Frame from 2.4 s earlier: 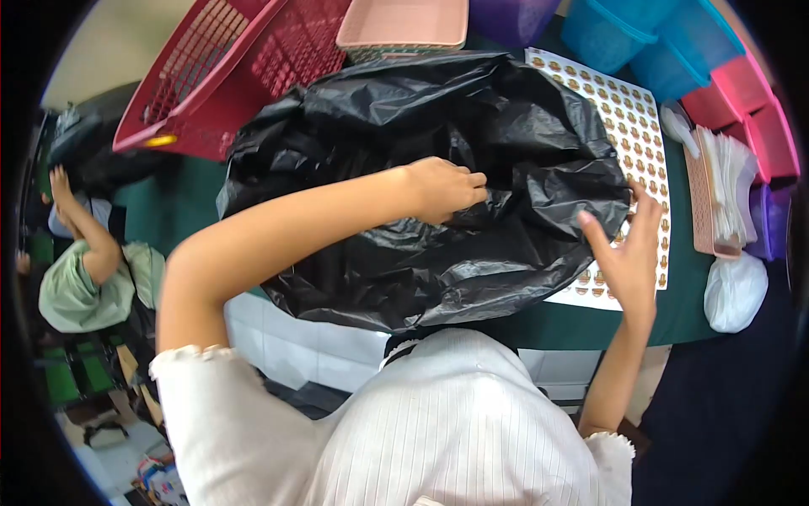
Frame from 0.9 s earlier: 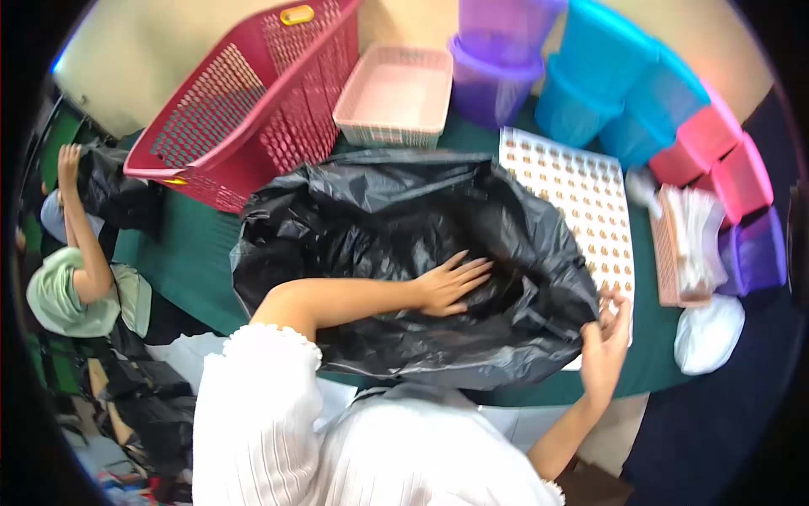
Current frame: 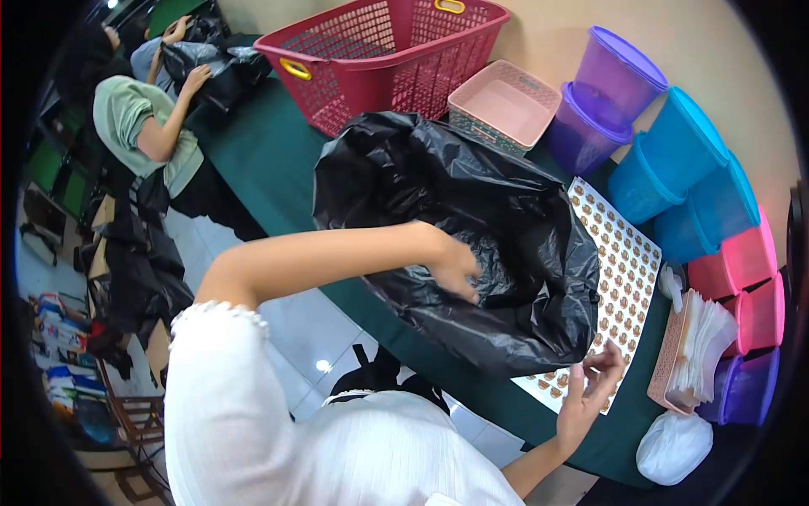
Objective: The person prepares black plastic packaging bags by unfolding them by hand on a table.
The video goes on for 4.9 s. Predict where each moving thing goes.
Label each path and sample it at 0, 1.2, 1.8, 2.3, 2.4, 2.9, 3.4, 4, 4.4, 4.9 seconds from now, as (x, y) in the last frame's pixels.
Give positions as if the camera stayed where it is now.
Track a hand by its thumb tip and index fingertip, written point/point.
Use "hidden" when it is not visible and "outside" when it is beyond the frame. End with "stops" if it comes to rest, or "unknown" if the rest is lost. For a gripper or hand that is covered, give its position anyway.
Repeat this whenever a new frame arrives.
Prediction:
large black plastic bag: (461, 234) (408, 230) (405, 266) (438, 299) (439, 295) (450, 244) (432, 292) (406, 308) (408, 275) (431, 271)
left hand: (470, 296)/(472, 268) (333, 157)/(313, 128) (317, 276)/(267, 192) (299, 335)/(270, 332) (321, 346)/(302, 343) (324, 218)/(323, 211) (316, 309)/(329, 299) (302, 355)/(320, 348) (274, 305)/(303, 293) (337, 196)/(405, 215)
right hand: (579, 366)/(608, 343) (476, 205)/(502, 124) (459, 144)/(446, 126) (415, 418)/(410, 409) (435, 380)/(435, 363) unknown

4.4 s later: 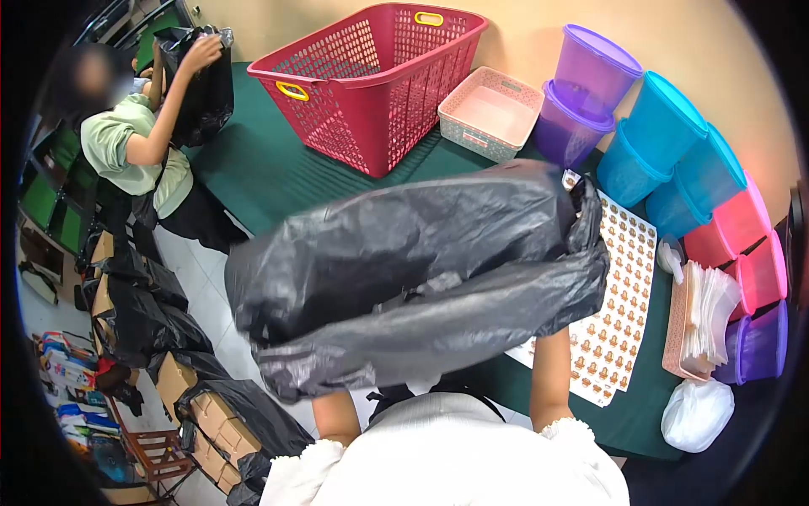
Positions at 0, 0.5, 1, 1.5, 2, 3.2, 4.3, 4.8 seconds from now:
large black plastic bag: (420, 278) (447, 265) (456, 235) (466, 265) (480, 260) (463, 234) (520, 216) (526, 272)
left hand: (293, 319)/(318, 307) (358, 200)/(417, 217) (408, 331)/(437, 282) (304, 275)/(312, 265) (282, 214)/(287, 194) (400, 150)/(401, 138) (418, 214)/(418, 172) (377, 253)/(341, 255)

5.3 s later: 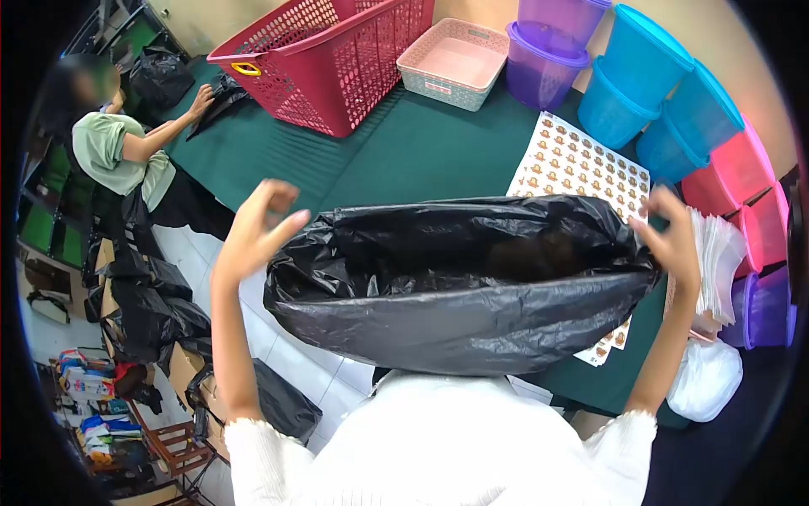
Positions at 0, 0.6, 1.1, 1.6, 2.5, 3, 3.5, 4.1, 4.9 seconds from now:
large black plastic bag: (461, 281) (473, 200) (468, 244) (479, 290) (460, 266) (449, 254) (440, 254) (436, 281) (435, 268)
left hand: (313, 224)/(297, 197) (261, 186)/(253, 168) (290, 219)/(273, 190) (323, 328)/(307, 294) (327, 226)/(300, 190) (309, 186)/(282, 151) (303, 231)/(284, 190) (303, 324)/(270, 301) (268, 341)/(296, 304)
right hand: (633, 221)/(642, 214) (669, 174)/(671, 151) (636, 179)/(651, 161) (421, 339)/(429, 319) (450, 295)/(456, 265) (532, 255)/(540, 224) (541, 212)/(540, 199) (611, 281)/(641, 256) (609, 217)/(605, 204)

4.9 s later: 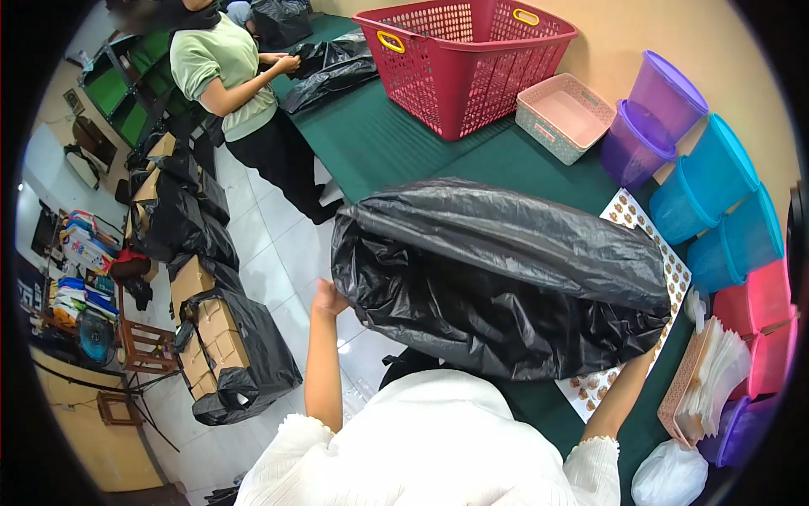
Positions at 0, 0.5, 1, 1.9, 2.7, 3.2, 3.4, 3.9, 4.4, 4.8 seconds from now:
large black plastic bag: (499, 281) (491, 271) (489, 225) (499, 225) (550, 265) (686, 277) (696, 283) (656, 266) (549, 259) (507, 271)
left hand: (321, 282)/(358, 262) (364, 262)/(369, 247) (368, 231)/(361, 213) (317, 222)/(311, 230) (455, 293)/(426, 251) (584, 300)/(567, 245) (582, 260)/(574, 243) (534, 208)/(539, 199) (381, 178)/(381, 167) (355, 209)/(357, 199)
right hand: (649, 296)/(648, 285) (623, 302)/(628, 282) (623, 254)/(638, 245) (666, 262)/(668, 267) (625, 348)/(642, 334) (652, 341)/(692, 348) (674, 359)/(708, 366) (684, 392)/(700, 390) (642, 427)/(650, 430) (598, 447)/(609, 444)

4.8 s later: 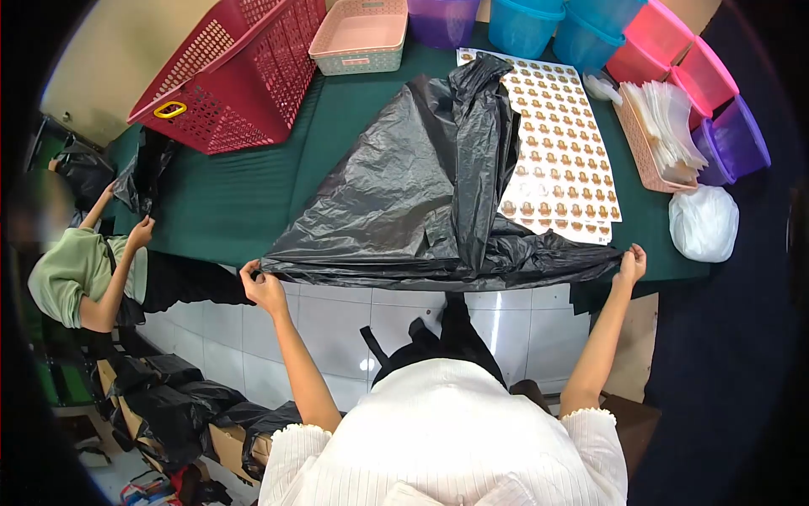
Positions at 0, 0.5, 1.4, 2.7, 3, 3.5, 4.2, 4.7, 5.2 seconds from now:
large black plastic bag: (423, 196) (436, 226) (430, 206) (501, 107) (441, 122) (432, 172) (458, 55) (484, 42) outside
left hand: (263, 270)/(257, 261) (281, 271)/(267, 263) (290, 265)/(280, 263) (199, 120)/(206, 109) (232, 223)/(231, 217) (279, 252)/(262, 242) (160, 117)/(164, 111) (186, 25)/(189, 23) unknown
right hand: (627, 251)/(633, 242) (629, 295)/(630, 286) (484, 262)/(489, 253) (700, 100)/(704, 109) (616, 207)/(624, 204) (585, 235)/(587, 234) (743, 124)/(749, 116) (637, 130)/(643, 102) unknown

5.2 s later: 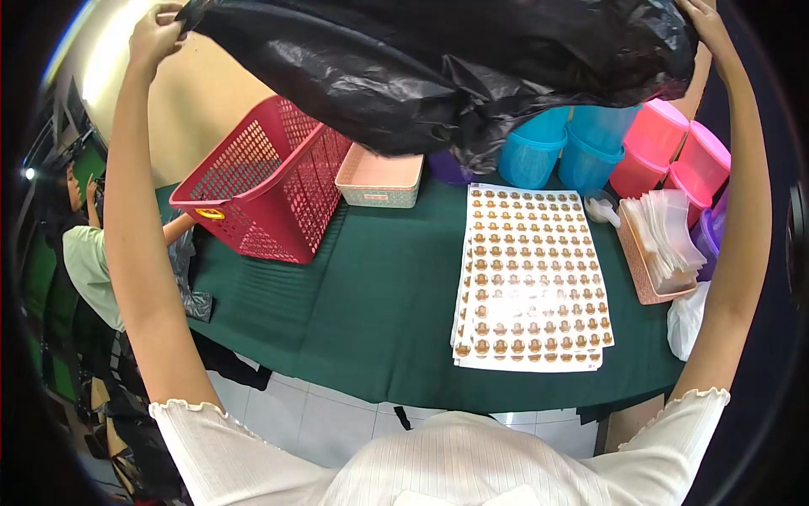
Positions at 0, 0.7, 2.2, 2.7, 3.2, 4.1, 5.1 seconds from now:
large black plastic bag: (449, 66) (462, 315) (435, 373) (532, 471) (568, 479) outside outside
left hand: (185, 22)/(182, 13) (314, 408)/(310, 403) (344, 305)/(359, 254) (346, 500)/(322, 482) outside/(357, 505) outside outside
right hand: outside (591, 387)/(595, 394) (605, 392)/(600, 389) (686, 419)/(688, 416) (679, 416)/(678, 423) (521, 472)/(518, 468) (534, 427)/(536, 425)

